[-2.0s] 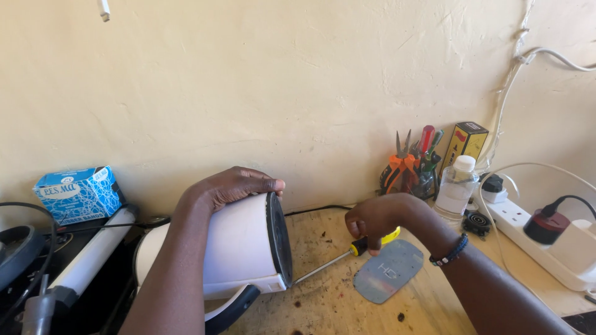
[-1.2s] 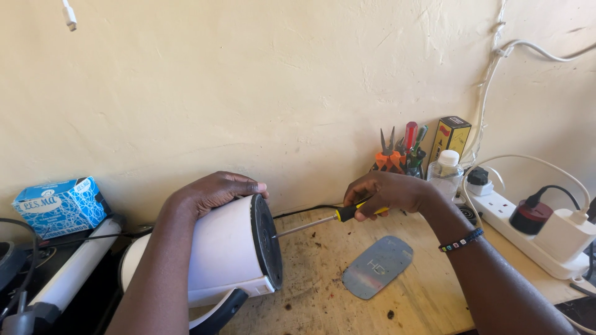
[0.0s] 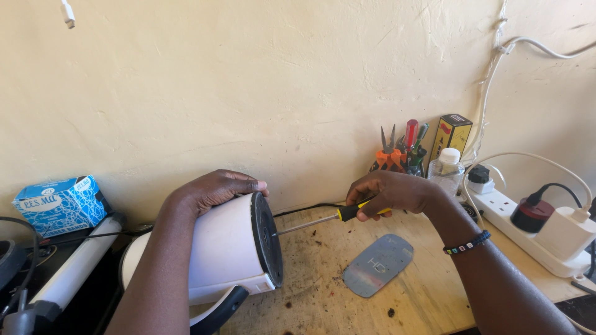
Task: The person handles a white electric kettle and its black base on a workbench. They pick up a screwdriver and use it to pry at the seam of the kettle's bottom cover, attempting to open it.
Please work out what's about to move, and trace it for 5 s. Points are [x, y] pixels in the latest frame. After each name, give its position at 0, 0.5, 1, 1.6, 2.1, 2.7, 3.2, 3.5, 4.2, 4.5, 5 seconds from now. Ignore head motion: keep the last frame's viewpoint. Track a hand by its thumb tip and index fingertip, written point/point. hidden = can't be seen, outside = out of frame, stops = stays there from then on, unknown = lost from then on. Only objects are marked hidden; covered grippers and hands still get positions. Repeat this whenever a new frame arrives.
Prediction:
yellow and black screwdriver: [343, 214] [343, 215] [343, 215] [343, 214] [342, 213] [341, 216] [341, 213] [340, 210] [338, 204] [337, 204] [335, 198]
right hand: [359, 220]/[349, 210] [359, 221]/[348, 209] [360, 221]/[350, 210] [359, 220]/[348, 208] [356, 223]/[341, 210] [356, 226]/[343, 208] [357, 218]/[344, 212] [355, 216]/[342, 203] [351, 209]/[335, 191] [353, 209]/[347, 196] [344, 187]/[351, 183]

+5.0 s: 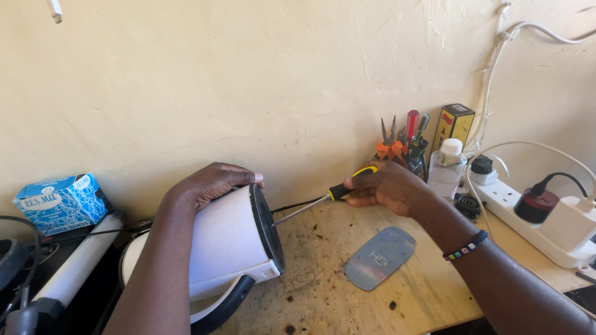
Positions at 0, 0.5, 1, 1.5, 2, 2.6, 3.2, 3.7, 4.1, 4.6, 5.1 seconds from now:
right hand: [343, 182]/[350, 178] [359, 158]/[351, 169] [363, 181]/[359, 174] [359, 158]/[356, 180] [368, 183]/[367, 183] [361, 165]/[353, 177] [361, 158]/[355, 173] [357, 185]/[345, 164] [365, 172]/[353, 163] [362, 170]/[351, 167] [363, 170]/[358, 180]

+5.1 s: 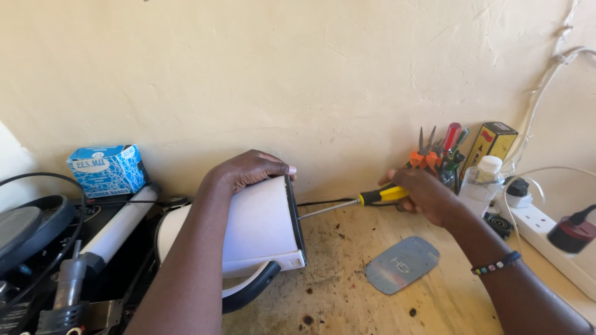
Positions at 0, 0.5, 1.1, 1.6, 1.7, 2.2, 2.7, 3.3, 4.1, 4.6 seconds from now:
right hand: [394, 174]/[387, 184] [396, 169]/[387, 183] [396, 171]/[387, 185] [400, 163]/[389, 176] [398, 166]/[388, 177] [401, 165]/[390, 181] [390, 171]/[383, 174] [397, 169]/[386, 179] [392, 169]/[384, 164] [389, 170]/[383, 168]

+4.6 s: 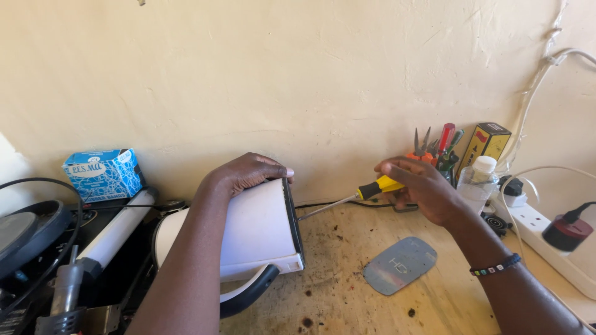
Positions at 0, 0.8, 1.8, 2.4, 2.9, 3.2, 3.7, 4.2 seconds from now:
yellow and black screwdriver: [362, 193] [368, 193] [376, 224] [383, 220] stops
right hand: [385, 171]/[379, 169] [396, 180]/[389, 171] [389, 226]/[383, 220] [304, 227]/[303, 225] [301, 232]/[306, 225] [298, 219]/[305, 218] [337, 211]/[330, 214] [331, 212]/[329, 211]

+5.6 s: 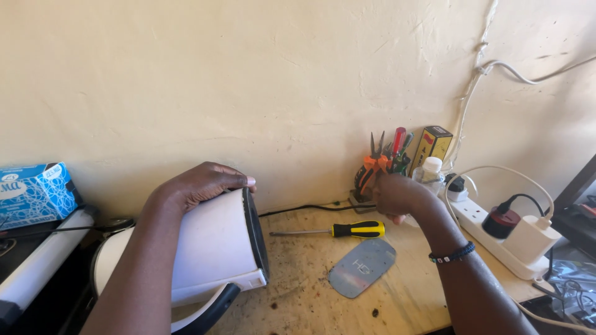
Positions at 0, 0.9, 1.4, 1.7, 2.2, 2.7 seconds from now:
left hand: [249, 181]/[251, 181] [250, 182]/[252, 182] [239, 179]/[239, 180] [246, 182]/[242, 184] stops
right hand: [383, 213]/[383, 215] [344, 200]/[333, 202] [253, 221]/[241, 187] [255, 217]/[246, 190] [254, 220]/[247, 191] [237, 272]/[244, 180]

